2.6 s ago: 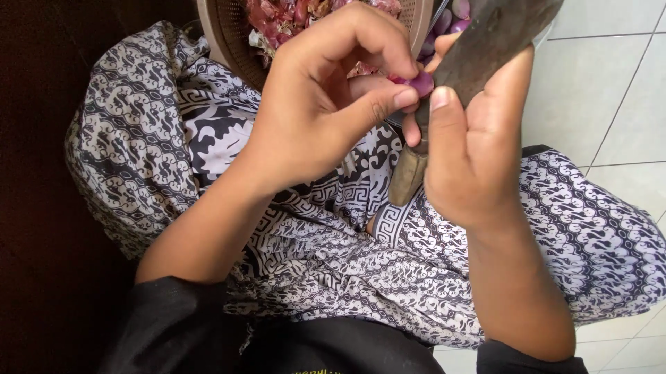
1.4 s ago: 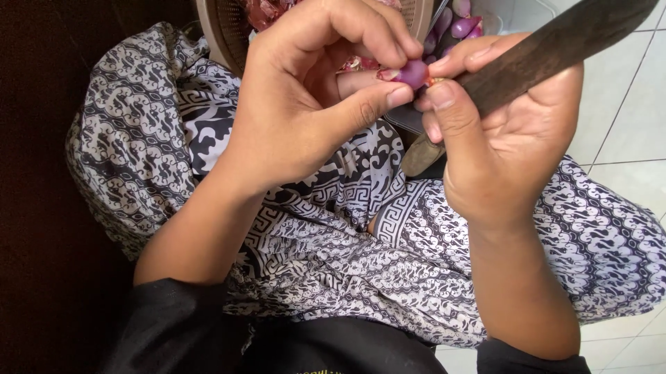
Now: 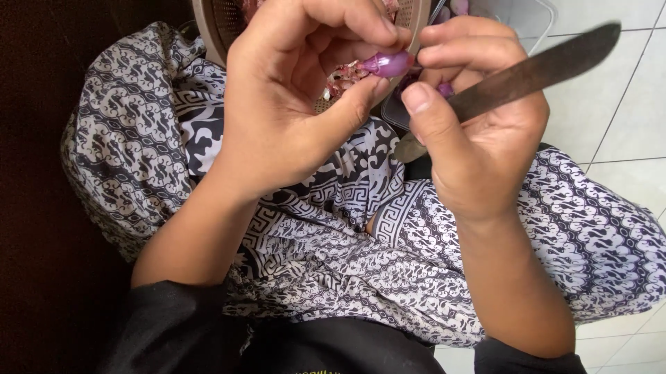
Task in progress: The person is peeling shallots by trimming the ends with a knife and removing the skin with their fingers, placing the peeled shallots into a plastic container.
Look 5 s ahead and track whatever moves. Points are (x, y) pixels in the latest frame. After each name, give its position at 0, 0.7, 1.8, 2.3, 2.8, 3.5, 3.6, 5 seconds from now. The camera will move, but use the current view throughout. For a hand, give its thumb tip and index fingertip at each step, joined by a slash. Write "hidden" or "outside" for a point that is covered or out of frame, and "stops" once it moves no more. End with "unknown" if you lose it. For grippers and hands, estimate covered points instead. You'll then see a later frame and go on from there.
wooden-handled knife: (502, 89) (507, 79) (472, 149) (462, 167) (418, 192) (441, 142) (443, 125) (458, 83)
left hand: (393, 73)/(378, 35) (390, 84)/(376, 41) (435, 89)/(437, 81) unknown
right hand: (415, 84)/(429, 59) (442, 60)/(455, 67) unknown

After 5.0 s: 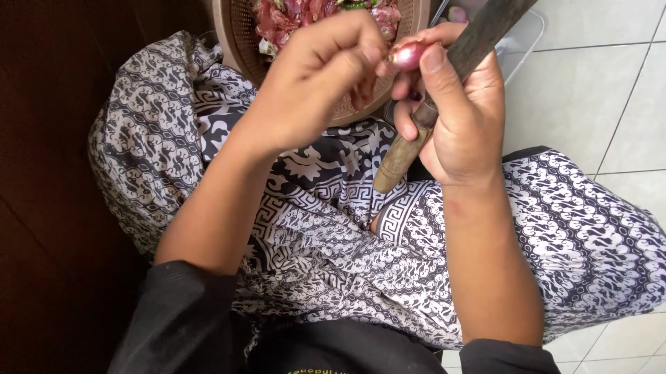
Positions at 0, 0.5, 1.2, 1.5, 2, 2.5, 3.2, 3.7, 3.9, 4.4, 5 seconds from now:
wooden-handled knife: (454, 73) (453, 69) (459, 71) (466, 68) (466, 68) (462, 68) (470, 74) (467, 69) (469, 71) (471, 40) (458, 55)
pinkish-red shallot: (409, 55) (400, 46) (401, 49) (405, 42) (401, 48) (391, 58) (402, 59) (395, 57) (394, 63) (401, 43) (417, 72)
left hand: (376, 50)/(371, 77) (381, 48)/(388, 23) (396, 51)/(390, 50) (362, 24)/(365, 15) (387, 51)/(387, 49) (394, 66)/(371, 72) (370, 54)/(362, 78) (388, 49)/(378, 54) (396, 64)/(383, 46) (401, 54)/(396, 28) (425, 88)/(411, 68)
right hand: (425, 53)/(421, 47) (417, 54)/(418, 39) (410, 55)/(417, 43) (421, 49)/(428, 40) (403, 57)/(414, 42) (392, 63)/(394, 45) (421, 59)/(411, 41) (401, 59)/(407, 42) (408, 72)/(428, 35) (462, 62)/(466, 58) (447, 71)/(447, 68)

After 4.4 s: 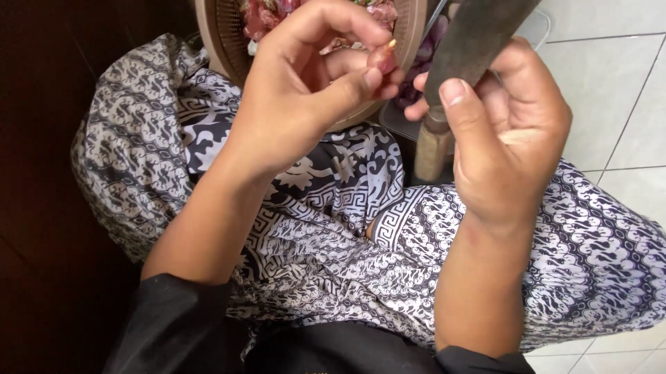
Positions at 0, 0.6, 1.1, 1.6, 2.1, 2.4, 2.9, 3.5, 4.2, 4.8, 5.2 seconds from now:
wooden-handled knife: (460, 54) (447, 70) (443, 74) (447, 69) (439, 71) (442, 69) (451, 72) (445, 69) (441, 66) (438, 67) (434, 67)
pinkish-red shallot: (383, 59) (399, 91) (394, 96) (401, 82) (398, 85) (401, 86) (396, 81) (399, 85) (393, 83) (389, 81) (387, 81)
left hand: (383, 71)/(377, 44) (409, 108)/(393, 87) (408, 99)/(370, 107) (399, 90)/(389, 108) (397, 93)/(373, 105) (398, 94)/(381, 101) (393, 90)/(393, 78) (396, 88)/(395, 80) (389, 82)/(392, 75) (394, 88)/(398, 70) (387, 77)/(393, 67)
right hand: (450, 79)/(456, 72) (434, 88)/(435, 84) (431, 91)/(428, 88) (433, 88)/(435, 86) (430, 89)/(428, 90) (433, 89)/(431, 85) (439, 84)/(446, 83) (434, 82)/(438, 78) (430, 79)/(431, 76) (427, 78)/(426, 82) (423, 79)/(425, 84)

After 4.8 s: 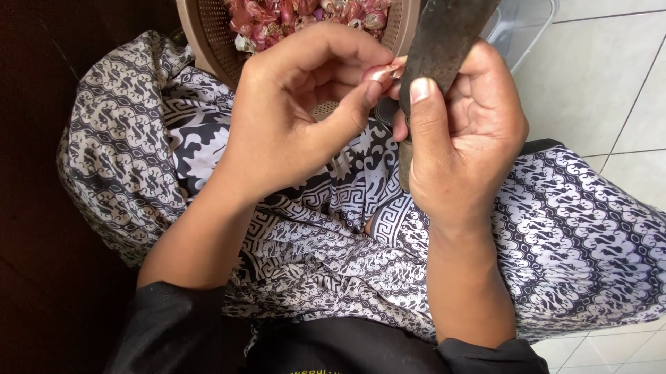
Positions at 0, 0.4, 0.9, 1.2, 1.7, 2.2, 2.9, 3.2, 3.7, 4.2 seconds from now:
left hand: (386, 86)/(389, 65) (378, 74)/(384, 63) (384, 79)/(372, 60) (386, 83)/(372, 62) (395, 91)/(375, 66) (396, 88)/(375, 66) (397, 90)/(376, 69) (399, 90)/(376, 71) (398, 88)/(375, 71) (395, 91)/(383, 66)

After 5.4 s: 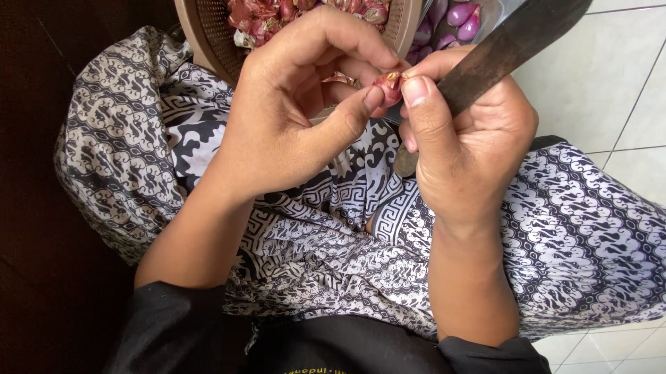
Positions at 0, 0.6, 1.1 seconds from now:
wooden-handled knife: (484, 68) (479, 68) (422, 57)
pinkish-red shallot: (388, 89) (382, 82) (369, 62)
left hand: (390, 89)/(387, 64) (386, 92)/(378, 59) (386, 75)/(362, 48)
right hand: (412, 74)/(410, 80) (421, 70)/(416, 68) (411, 80)/(407, 26)

